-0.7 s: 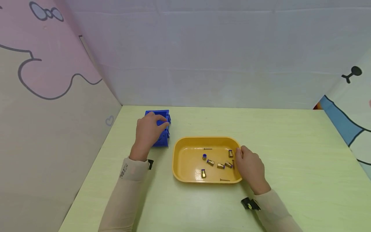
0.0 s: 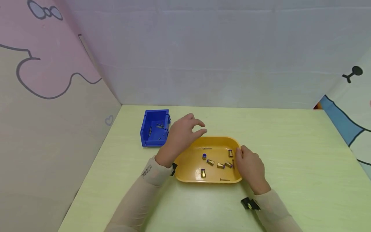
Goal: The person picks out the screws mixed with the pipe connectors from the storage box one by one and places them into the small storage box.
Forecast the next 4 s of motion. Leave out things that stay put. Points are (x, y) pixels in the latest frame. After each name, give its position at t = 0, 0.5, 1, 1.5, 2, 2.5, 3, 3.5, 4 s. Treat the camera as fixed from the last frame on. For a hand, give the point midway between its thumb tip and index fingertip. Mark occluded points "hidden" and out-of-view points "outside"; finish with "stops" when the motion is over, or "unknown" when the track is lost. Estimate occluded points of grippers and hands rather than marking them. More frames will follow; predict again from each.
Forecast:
thin metal screw: (208, 149) (208, 149) (207, 149) (208, 149) (207, 149) (207, 146) (197, 134) (186, 122) (167, 117)
left hand: (204, 131) (211, 147) (203, 151) (202, 152) (202, 152) (199, 149) (201, 139) (183, 125) (164, 121)

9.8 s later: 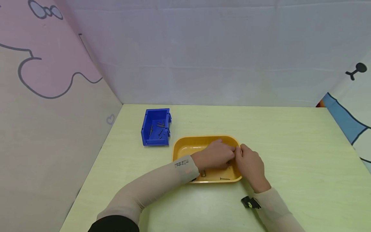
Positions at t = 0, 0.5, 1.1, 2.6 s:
left hand: (227, 162) (226, 161) (227, 156) (157, 122)

